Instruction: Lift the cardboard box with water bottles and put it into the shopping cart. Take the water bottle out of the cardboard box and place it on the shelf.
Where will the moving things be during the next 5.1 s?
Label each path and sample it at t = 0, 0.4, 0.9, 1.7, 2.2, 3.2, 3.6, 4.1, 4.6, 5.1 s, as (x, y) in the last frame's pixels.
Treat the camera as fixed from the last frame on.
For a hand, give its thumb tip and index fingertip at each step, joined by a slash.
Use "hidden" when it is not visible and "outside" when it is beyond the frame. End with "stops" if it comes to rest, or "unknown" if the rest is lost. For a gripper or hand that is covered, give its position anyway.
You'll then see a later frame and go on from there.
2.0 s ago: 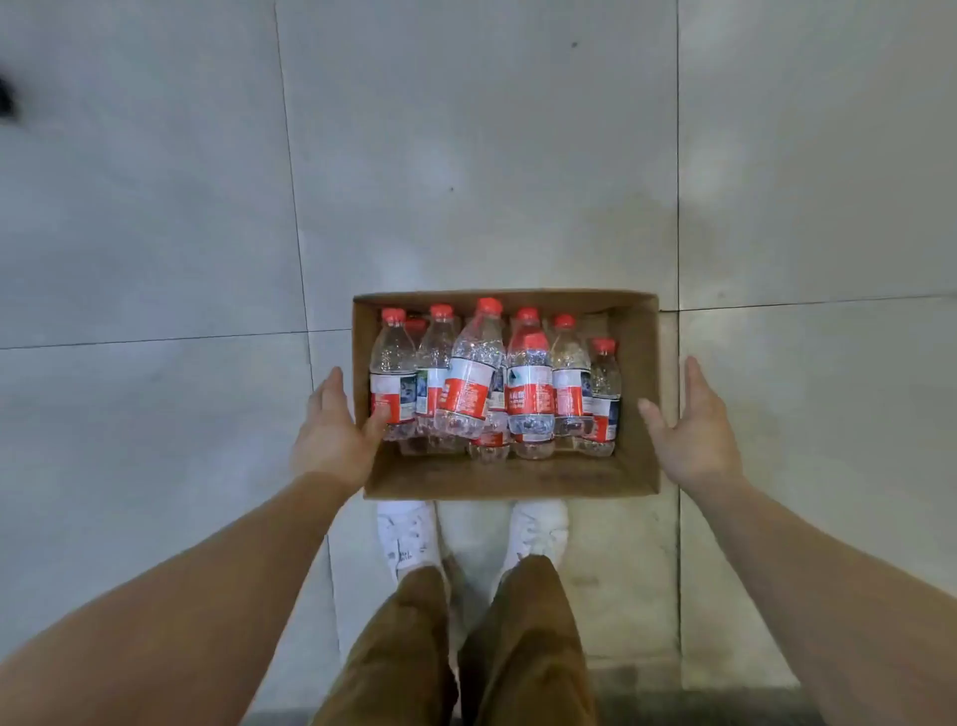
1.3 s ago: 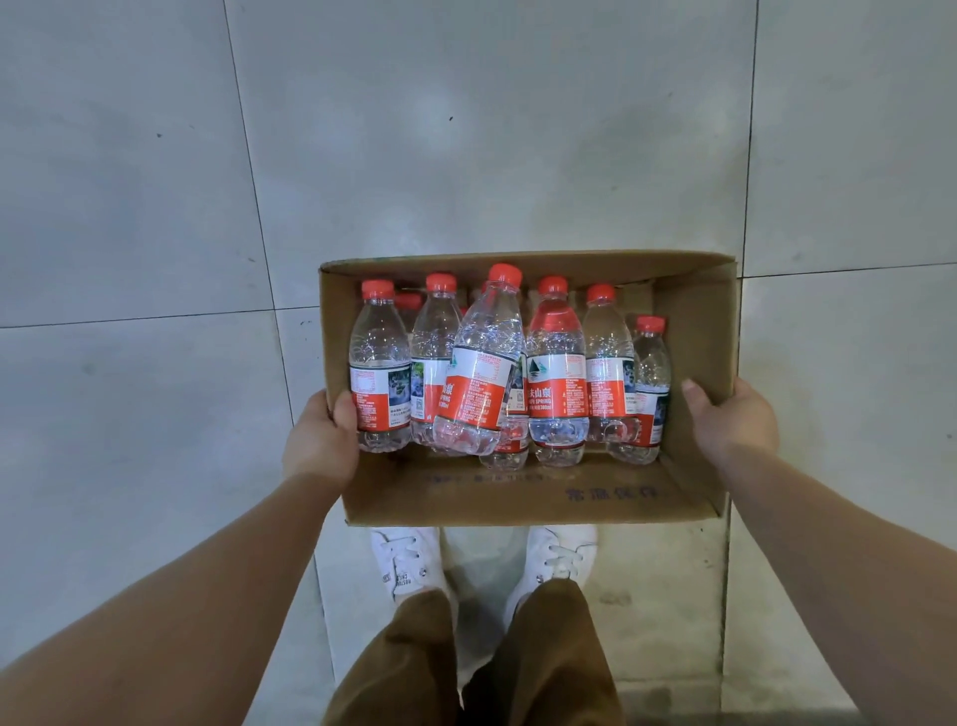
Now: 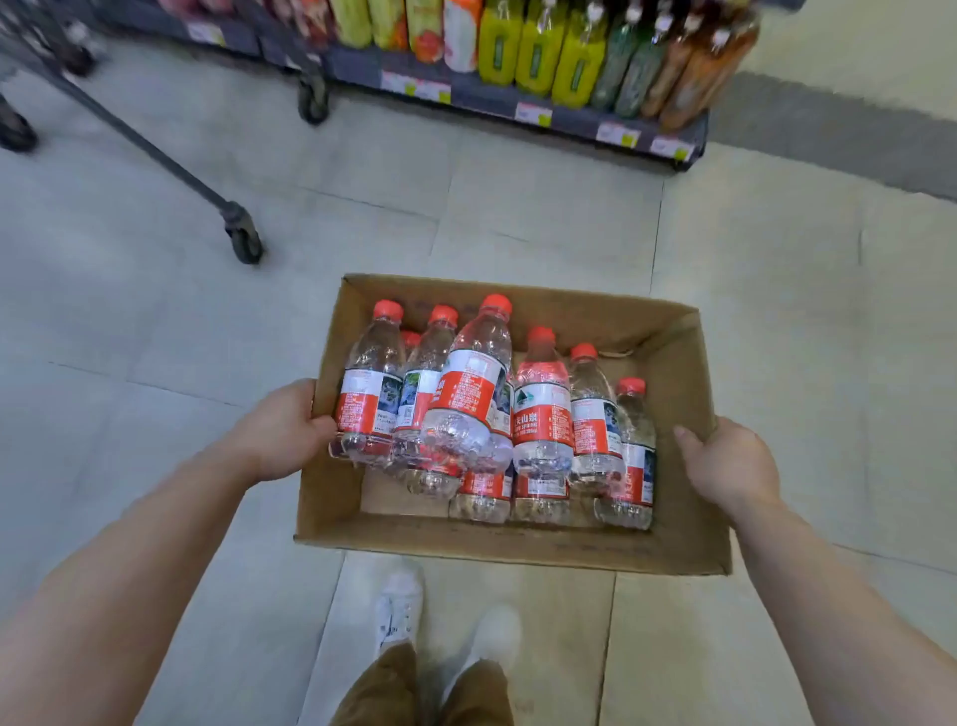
open cardboard box: (514, 425) (214, 58) hidden hidden outside outside outside outside stops
red-capped water bottle: (471, 380) (471, 380) (471, 380) (471, 380) (471, 380) (471, 380) (471, 380) (471, 380) outside outside
left hand: (334, 421)/(338, 411) outside unknown
right hand: (677, 423)/(691, 438) outside/(706, 17) unknown

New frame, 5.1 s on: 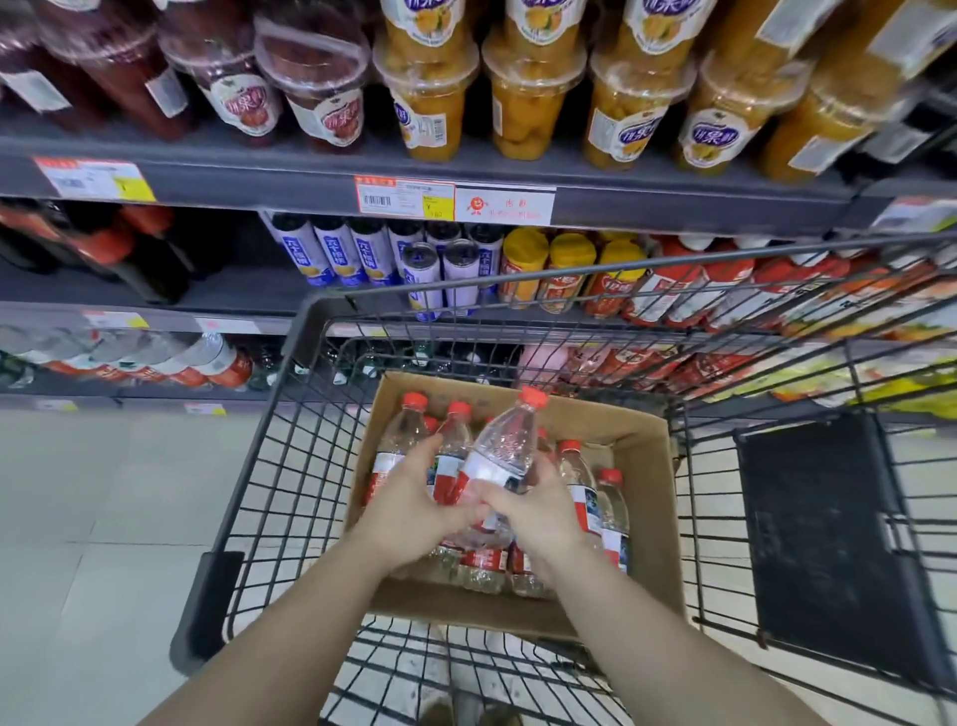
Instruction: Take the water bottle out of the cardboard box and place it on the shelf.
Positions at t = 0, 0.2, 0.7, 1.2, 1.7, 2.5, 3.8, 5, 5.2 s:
red-capped water bottle: (501, 461) (438, 493) (411, 519) (428, 559) hidden hidden hidden outside outside
red-capped water bottle: (580, 505) (580, 505) (532, 495) (537, 555) hidden hidden hidden outside outside
left hand: (491, 514)/(450, 440) (479, 511)/(448, 480) (450, 535)/(424, 491) (480, 556)/(444, 492) (225, 475)/(236, 376) unknown
right hand: (467, 485)/(498, 451) (532, 479)/(536, 467) (505, 501)/(551, 522) (526, 549)/(525, 547) (299, 462)/(337, 377) unknown

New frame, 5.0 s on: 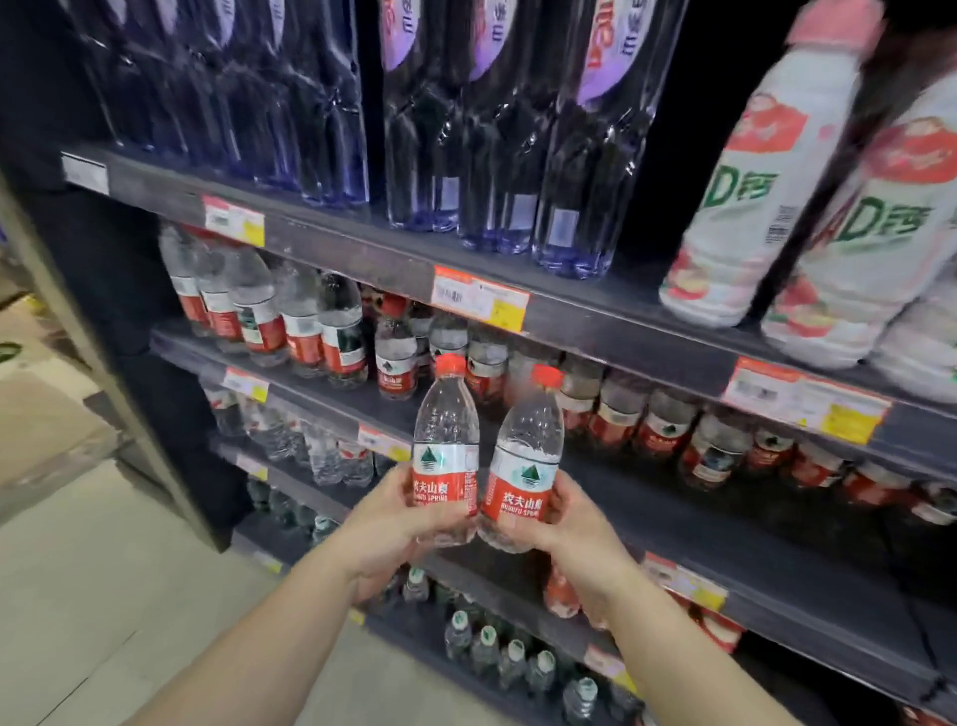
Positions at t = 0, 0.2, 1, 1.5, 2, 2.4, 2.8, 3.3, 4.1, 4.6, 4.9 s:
red-capped water bottle: (446, 452) (417, 434) (360, 401) (375, 405) (438, 387) (474, 383) (473, 377) (483, 377) hidden hidden hidden
red-capped water bottle: (523, 460) (492, 428) (440, 375) (436, 362) (431, 362) (431, 362) (431, 362) (431, 362) hidden hidden hidden
left hand: (473, 519)/(455, 474) (445, 496)/(430, 448) (389, 451)/(380, 407) (402, 455)/(390, 412) (454, 452)/(438, 390) (436, 448)/(409, 396) (433, 454)/(413, 409) (527, 497)/(518, 447) unknown
right hand: (491, 530)/(512, 471) (460, 484)/(486, 437) (429, 410)/(456, 377) (423, 398)/(454, 378) (420, 430)/(438, 397) (457, 413)/(483, 382) (461, 407)/(487, 381) (552, 504)/(582, 460) unknown

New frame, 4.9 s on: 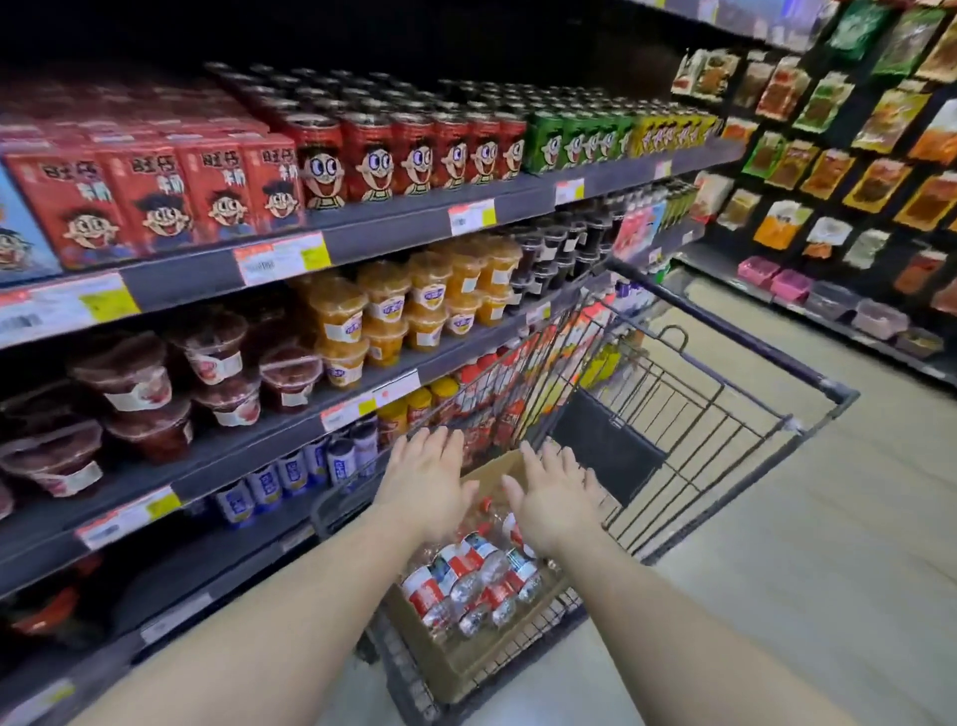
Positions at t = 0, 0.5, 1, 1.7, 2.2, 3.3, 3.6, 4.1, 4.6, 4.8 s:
red-capped water bottle: hidden (493, 523) (474, 539) (475, 490) (426, 527) (365, 544) outside hidden hidden hidden
red-capped water bottle: hidden (450, 567) (450, 567) (450, 563) (450, 560) (403, 507) (190, 685) hidden hidden hidden
left hand: (478, 469)/(457, 419) (448, 489)/(416, 466) (446, 553)/(416, 530) (485, 485)/(481, 509) (449, 531)/(427, 530) (406, 537)/(364, 548) outside unknown
right hand: (508, 468)/(526, 434) (483, 479)/(484, 455) (477, 552)/(492, 538) (486, 496)/(470, 518) (459, 553)/(464, 551) (420, 541)/(388, 529) outside unknown

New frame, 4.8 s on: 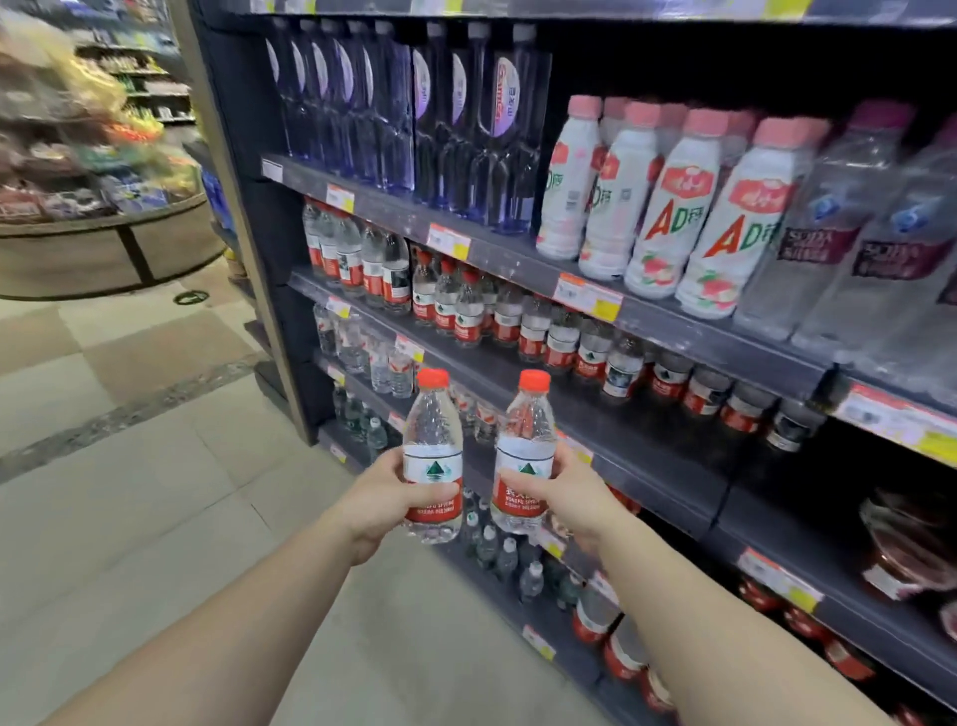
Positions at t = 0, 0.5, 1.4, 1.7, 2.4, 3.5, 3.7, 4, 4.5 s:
red-capped water bottle: (432, 457) (415, 334) (427, 322) (428, 326) (463, 329) (514, 330) (515, 334) (515, 334) hidden
red-capped water bottle: (523, 454) (463, 349) (492, 326) (493, 322) (477, 305) (477, 305) (477, 305) (477, 305) hidden
left hand: (464, 498)/(447, 460) (422, 358)/(430, 346) (431, 348)/(440, 331) (430, 351)/(443, 337) (461, 362)/(469, 338) (455, 361)/(461, 339) (458, 362)/(470, 341) (519, 394)/(538, 368) outside
right hand: (500, 477)/(512, 445) (446, 368)/(467, 355) (473, 344)/(503, 332) (477, 349)/(501, 339) (443, 360)/(468, 335) (497, 361)/(527, 356) (493, 373)/(524, 362) (551, 401)/(590, 390) outside

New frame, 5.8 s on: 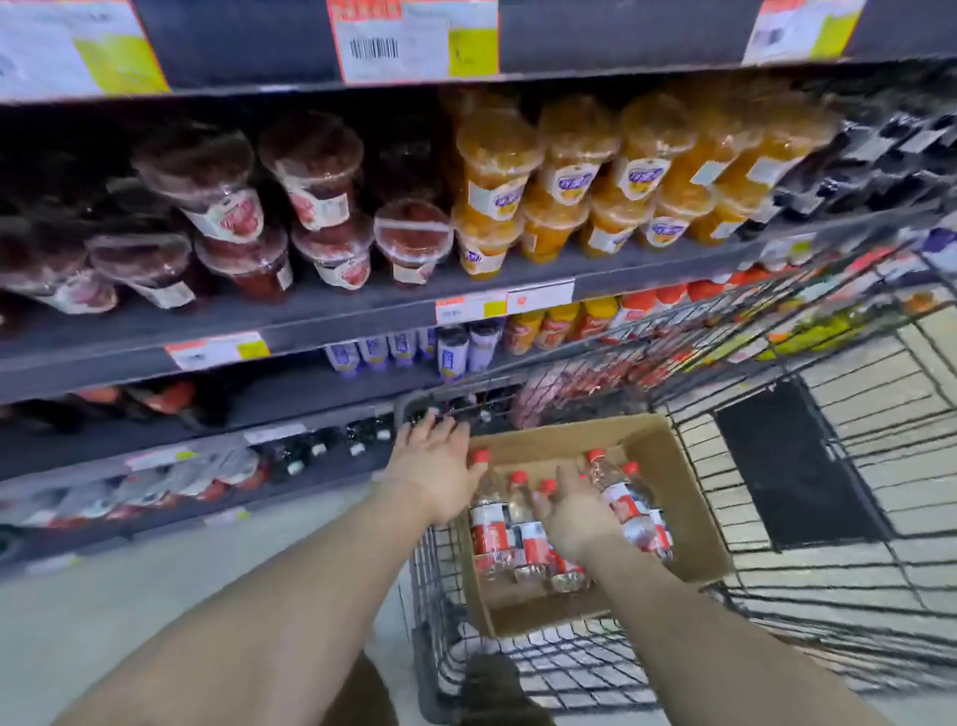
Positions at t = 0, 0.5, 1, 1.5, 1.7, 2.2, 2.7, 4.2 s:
red-capped water bottle: (489, 516) (490, 506) (515, 470) (486, 448) (492, 455) (532, 473) (545, 481) hidden
left hand: (484, 456)/(462, 414) (492, 470)/(474, 433) (545, 494)/(502, 473) (496, 486)/(475, 449) (503, 491)/(483, 454) (546, 512)/(516, 473) (559, 515)/(531, 478) unknown
right hand: (539, 493)/(560, 479) (483, 530)/(515, 511) (495, 510)/(516, 486) (551, 519)/(560, 501) (559, 518)/(575, 503) (610, 508)/(645, 499) (619, 503)/(627, 506) unknown

